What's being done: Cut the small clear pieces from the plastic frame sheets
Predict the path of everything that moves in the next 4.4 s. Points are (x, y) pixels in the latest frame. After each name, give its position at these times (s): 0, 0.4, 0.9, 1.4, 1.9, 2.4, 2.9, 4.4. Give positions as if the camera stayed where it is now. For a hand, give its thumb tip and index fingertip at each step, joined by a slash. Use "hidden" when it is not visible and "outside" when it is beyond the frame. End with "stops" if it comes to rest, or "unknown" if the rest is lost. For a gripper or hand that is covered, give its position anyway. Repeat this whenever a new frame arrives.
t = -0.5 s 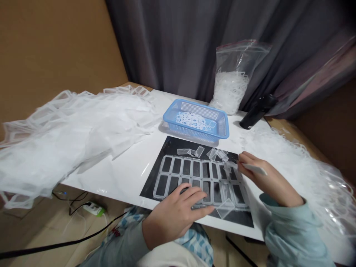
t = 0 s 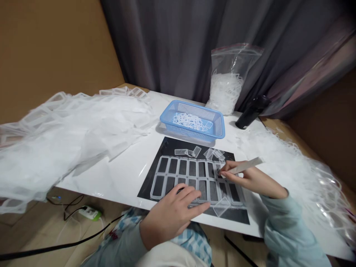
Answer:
white pen-style craft knife: (241, 168) (241, 168) (239, 168) (230, 200) (244, 187) (252, 182) (247, 184) (281, 196)
clear plastic frame sheet: (197, 179) (198, 179) (197, 179) (193, 178) (194, 179) (191, 177) (188, 175) (197, 177)
left hand: (190, 214)/(210, 204) (189, 214)/(209, 204) (188, 213)/(208, 205) (191, 213)/(208, 204) (190, 215)/(207, 202) (223, 216)/(220, 183) (225, 209)/(222, 185) (219, 203)/(222, 193)
right hand: (224, 173)/(226, 178) (223, 172)/(225, 178) (222, 172)/(225, 178) (228, 182)/(219, 185) (226, 173)/(221, 172) (230, 176)/(227, 179) (228, 178)/(225, 181) (259, 179)/(256, 181)

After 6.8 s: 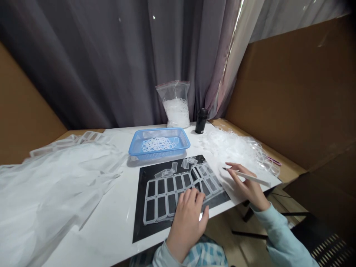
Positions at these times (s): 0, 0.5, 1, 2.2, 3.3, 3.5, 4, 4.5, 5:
white pen-style craft knife: (246, 177) (238, 188) (238, 192) (235, 202) (238, 196) (238, 194) (238, 197) (241, 190) (231, 171)
left hand: (205, 207)/(206, 201) (211, 217)/(216, 197) (209, 218)/(215, 197) stops
right hand: (230, 171)/(229, 173) (222, 190)/(224, 195) (222, 192)/(222, 197) (220, 192)/(214, 191) (221, 195)/(218, 197) (221, 194)/(219, 196) (220, 195)/(217, 197) (226, 179)/(221, 176) (217, 172)/(217, 176)

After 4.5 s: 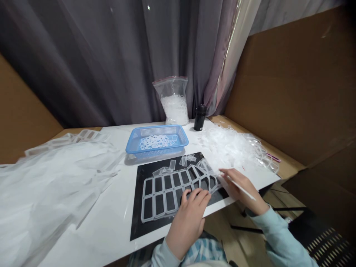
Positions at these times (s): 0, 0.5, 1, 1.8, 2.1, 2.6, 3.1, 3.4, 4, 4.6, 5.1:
white pen-style craft knife: (239, 187) (230, 168) (221, 169) (228, 173) (237, 161) (227, 167) (227, 172) (231, 169) (243, 179) (242, 182) (242, 194)
left hand: (204, 214)/(213, 197) (221, 209)/(211, 184) (217, 198)/(208, 181) (215, 197)/(207, 181) (215, 196)/(207, 181) (215, 196)/(207, 181) (215, 197)/(207, 181) (214, 196)/(207, 182) (223, 217)/(222, 192) (220, 214)/(222, 192) (218, 213)/(222, 192)
right hand: (224, 177)/(220, 173) (215, 170)/(216, 174) (210, 172)/(210, 176) (216, 165)/(211, 161) (223, 157)/(222, 160) (216, 170)/(215, 174) (214, 173)/(211, 174) (221, 165)/(216, 159) (228, 182)/(230, 187) (228, 185)/(222, 185) (225, 189)/(218, 188)

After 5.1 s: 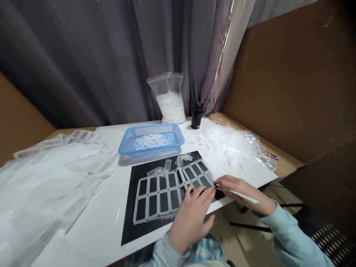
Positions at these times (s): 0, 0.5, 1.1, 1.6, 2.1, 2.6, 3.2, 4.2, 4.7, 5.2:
white pen-style craft knife: (238, 194) (233, 144) (241, 179) (242, 186) (244, 194) (242, 196) (235, 169) (225, 175) (223, 188) (230, 150)
left hand: (214, 214)/(218, 193) (216, 211)/(213, 191) (211, 215)/(216, 193) (207, 213)/(216, 193) (207, 212)/(215, 193) (207, 213)/(215, 192) (208, 212)/(211, 185) (214, 213)/(212, 189) stops
right hand: (221, 189)/(214, 189) (220, 145)/(220, 147) (224, 183)/(221, 183) (226, 189)/(223, 193) (225, 193)/(220, 194) (223, 182)/(217, 181) (219, 170)/(218, 173) (211, 177)/(210, 179) (212, 180)/(204, 179) (219, 151)/(219, 151)

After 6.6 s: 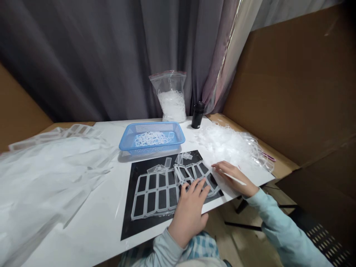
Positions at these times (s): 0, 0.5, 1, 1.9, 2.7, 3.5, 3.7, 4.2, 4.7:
white pen-style craft knife: (231, 177) (240, 155) (240, 183) (284, 172) (224, 200) (218, 216) (215, 227) (213, 233) (213, 240)
small clear rectangular piece: hidden hidden hidden hidden (188, 194) (175, 203) stops
left hand: (209, 210)/(211, 188) (209, 210)/(211, 188) (209, 210)/(211, 188) (208, 210)/(212, 188) (185, 206)/(188, 210) (178, 211)/(183, 214) (178, 211)/(183, 215) (177, 211)/(182, 216) (176, 211)/(179, 218)
right hand: (218, 171)/(212, 170) (226, 156)/(224, 158) (223, 180)/(219, 180) (261, 159)/(258, 158) (203, 194)/(200, 201) (194, 215)/(188, 215) (192, 219)/(183, 214) (189, 220)/(183, 220) (187, 221)/(180, 219)

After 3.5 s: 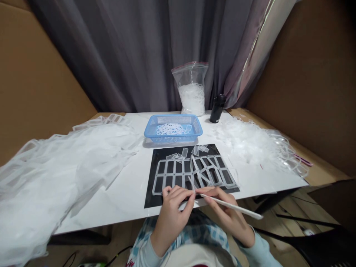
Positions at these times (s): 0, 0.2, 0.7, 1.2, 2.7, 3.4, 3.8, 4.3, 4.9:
white pen-style craft knife: (231, 206) (228, 214) (225, 219) (224, 226) (267, 170) (269, 173) (250, 179) (178, 190) (178, 201)
small clear rectangular piece: (190, 187) (190, 187) (190, 186) (189, 185) (184, 180) hidden hidden hidden hidden
left hand: (193, 194)/(196, 198) (192, 194)/(197, 199) (191, 194)/(195, 199) (190, 194)/(193, 200) (182, 181)/(183, 188) (159, 149)/(158, 144) (148, 210)/(153, 195) (139, 213)/(154, 198) (134, 219)/(155, 196)
right hand: (207, 200)/(202, 199) (205, 203)/(197, 197) (202, 204)/(197, 202) (200, 204)/(194, 201) (248, 161)/(244, 162) (251, 162)/(247, 165) (225, 169)/(223, 172) (160, 194)/(159, 197) (159, 199)/(157, 202)

